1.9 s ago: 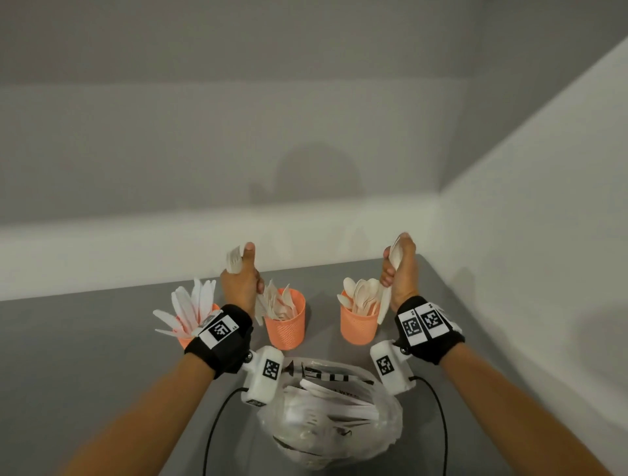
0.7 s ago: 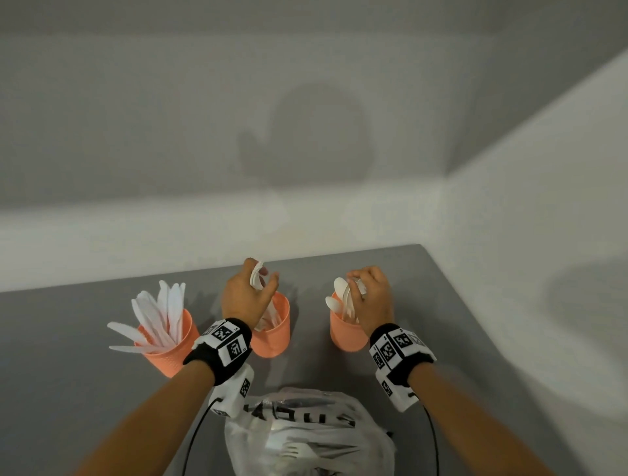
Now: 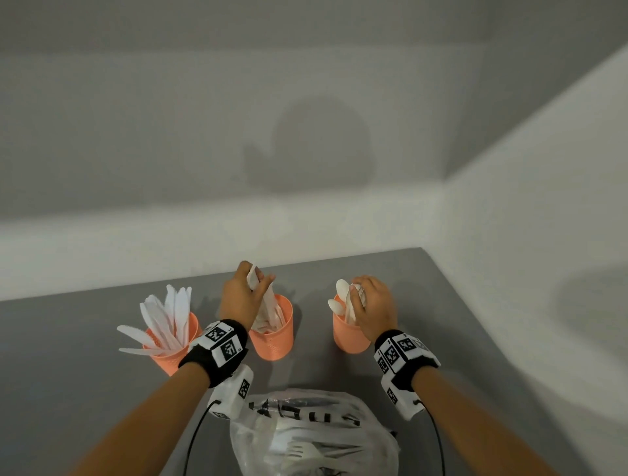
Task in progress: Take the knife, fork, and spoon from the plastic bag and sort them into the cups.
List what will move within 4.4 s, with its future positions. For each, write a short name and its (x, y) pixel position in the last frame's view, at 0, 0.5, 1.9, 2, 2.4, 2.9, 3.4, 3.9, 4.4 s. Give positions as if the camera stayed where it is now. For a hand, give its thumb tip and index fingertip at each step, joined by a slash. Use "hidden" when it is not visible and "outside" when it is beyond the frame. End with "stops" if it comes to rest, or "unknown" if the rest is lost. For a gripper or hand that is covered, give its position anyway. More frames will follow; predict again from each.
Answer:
clear printed plastic bag: (315, 437) (315, 437) (315, 437) (312, 438) (308, 428) (307, 432) (304, 434) (301, 439) (293, 461)
bunch of mixed white cutlery: hidden hidden hidden hidden (302, 417) (299, 416) (303, 417) (307, 413) (309, 384)
left hand: (271, 274)/(258, 277) (292, 298)/(255, 280) (283, 422)/(274, 425) (273, 431)/(275, 410) (257, 422)/(277, 390) (254, 421)/(270, 388) (257, 416)/(270, 385) (256, 410)/(269, 385) (258, 411)/(274, 398)
right hand: (354, 286)/(351, 285) (354, 287)/(353, 285) (317, 436)/(322, 439) (326, 453)/(321, 430) (324, 445)/(314, 402) (325, 444)/(307, 399) (305, 425)/(307, 415) (299, 430)/(296, 396) (293, 394)/(291, 381)

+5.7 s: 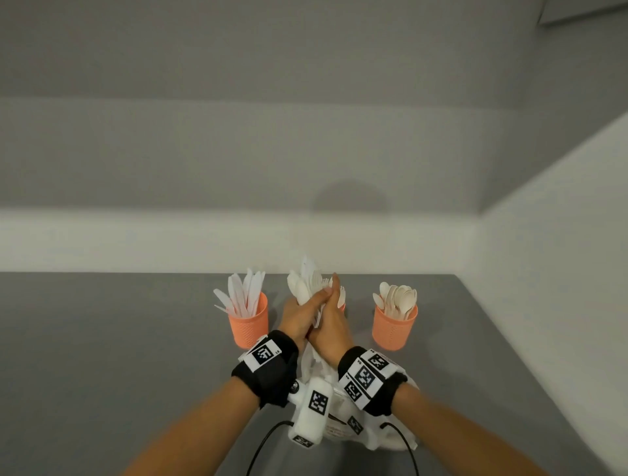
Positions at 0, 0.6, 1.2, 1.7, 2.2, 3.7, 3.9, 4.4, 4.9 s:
bunch of mixed white cutlery: (312, 304) (317, 320) (325, 314) (327, 330) (327, 328) (318, 310) (308, 315) (315, 316) (340, 325)
white plastic knife: hidden hidden hidden (321, 307) (315, 288) hidden hidden hidden hidden
left hand: (331, 288)/(329, 290) (327, 296)/(335, 306) (319, 281)/(304, 274) (315, 281)/(309, 287) (309, 271)/(301, 277) (287, 268)/(279, 268) (311, 282)/(326, 299) (332, 278)/(314, 281) (314, 276)/(310, 278)
right hand: (298, 311)/(330, 270) (296, 327)/(298, 316) (310, 328)/(311, 317) (309, 341)/(310, 335) (309, 337)/(314, 327) (297, 304)/(297, 313) (290, 307)/(290, 320) (305, 323)/(298, 310) (319, 326)/(310, 324)

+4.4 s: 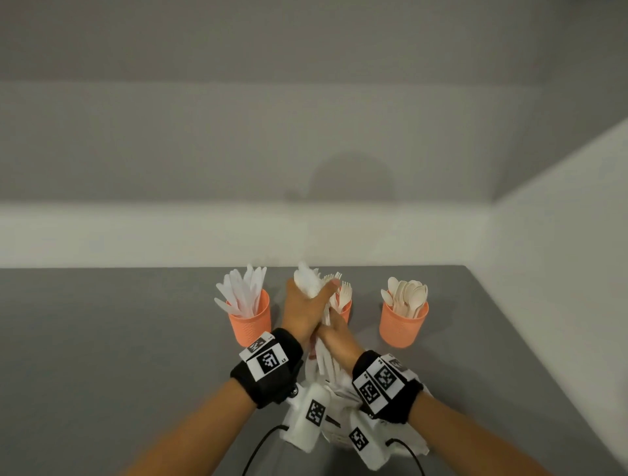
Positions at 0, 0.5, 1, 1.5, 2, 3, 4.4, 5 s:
bunch of mixed white cutlery: (319, 319) (346, 329) (352, 331) (353, 331) (349, 325) (331, 305) (346, 317) (331, 316)
few white plastic knives: hidden (325, 305) (319, 297) (307, 278) (238, 261) hidden hidden hidden
white plastic knife: hidden hidden hidden hidden hidden (327, 283) (250, 290) hidden
left hand: (336, 278)/(317, 280) (318, 276)/(313, 278) (309, 266)/(306, 269) (291, 248)/(290, 246) (234, 237)/(225, 214) (322, 272)/(322, 265) (244, 281)/(244, 276) (306, 276)/(311, 288)
right hand: (308, 327)/(300, 312) (323, 331)/(314, 329) (326, 331)/(315, 330) (326, 327)/(317, 330) (325, 308)/(332, 327) (318, 306)/(313, 300) (325, 308)/(331, 317) (307, 307)/(307, 314)

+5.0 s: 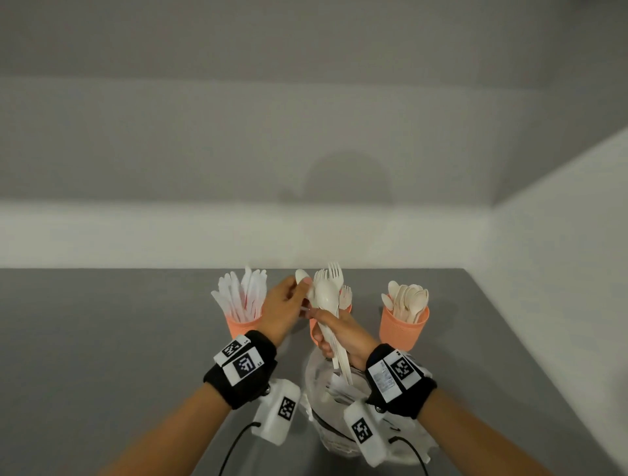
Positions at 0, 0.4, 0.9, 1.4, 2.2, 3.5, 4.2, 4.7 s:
bunch of mixed white cutlery: (332, 319) (337, 323) (339, 322) (342, 321) (345, 320) (364, 315) (364, 321) (426, 305)
few white plastic forks: hidden hidden (323, 305) (320, 307) (310, 307) (306, 313) (338, 306) (311, 282)
left hand: (306, 278)/(311, 290) (305, 287)/(310, 280) (310, 275)/(317, 279) (321, 282)/(331, 291) (319, 284)/(324, 289) (321, 282)/(323, 293) (373, 317)/(363, 322) (318, 254)/(327, 265)
right hand: (307, 310)/(307, 317) (315, 315)/(304, 316) (328, 297)/(311, 313) (326, 298)/(320, 319) (330, 310)/(325, 318) (347, 305)/(351, 320) (338, 330)/(343, 329) (419, 258)/(427, 274)

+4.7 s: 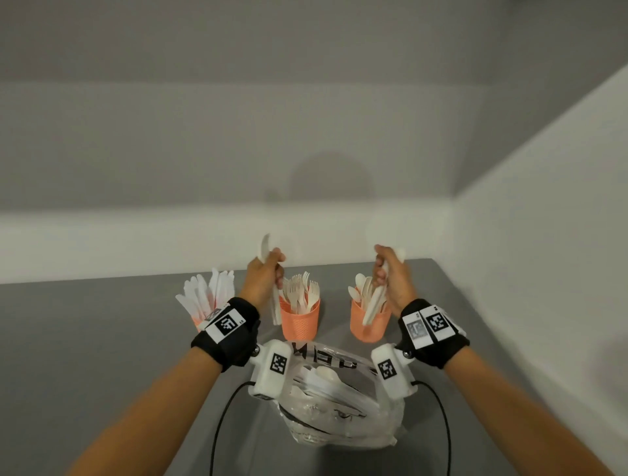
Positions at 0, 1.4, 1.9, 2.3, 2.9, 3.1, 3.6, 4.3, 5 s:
clear printed plastic bag: (339, 397) (339, 397) (339, 397) (339, 397) (327, 403) (328, 402) (323, 401) stops
left hand: (277, 251)/(285, 260) (287, 280)/(288, 258) (316, 286)/(296, 268) (303, 276)/(304, 272) (293, 385)/(296, 365) (291, 378)/(297, 361) (290, 376)/(294, 360) (285, 377)/(291, 362) (283, 373)/(290, 360)
right hand: (373, 248)/(379, 263) (377, 274)/(369, 268) (356, 279)/(373, 269) (317, 303)/(317, 308) (335, 414)/(329, 378) (332, 413)/(326, 378) (322, 402)/(321, 380) (321, 406)/(317, 382) (316, 398)/(316, 376)

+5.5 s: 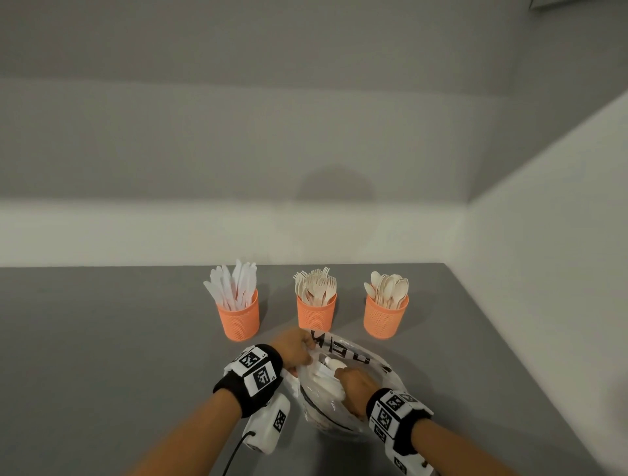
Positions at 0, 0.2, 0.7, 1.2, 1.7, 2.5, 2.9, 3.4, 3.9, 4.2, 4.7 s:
bunch of mixed white cutlery: (332, 377) (332, 377) (339, 368) (333, 372) (372, 328) (329, 304) (316, 295) (316, 300) (312, 307) (311, 305) (316, 302)
left hand: (308, 358)/(315, 347) (303, 357)/(311, 346) (302, 349)/(305, 340) (301, 355)/(304, 345) (313, 328)/(317, 330) (318, 322)/(333, 336) (319, 309)/(323, 324) (284, 286)/(284, 295) (274, 274)/(276, 283) (291, 281)/(285, 292) (273, 276)/(283, 286)
right hand: (340, 393)/(339, 377) (330, 390)/(331, 379) (332, 377)/(333, 362) (323, 374)/(327, 370) (352, 303)/(356, 319) (311, 293)/(314, 284) (292, 300)/(292, 308) (300, 302)/(295, 294) (293, 294)/(288, 302) (290, 300)/(285, 297) (298, 296)/(290, 303)

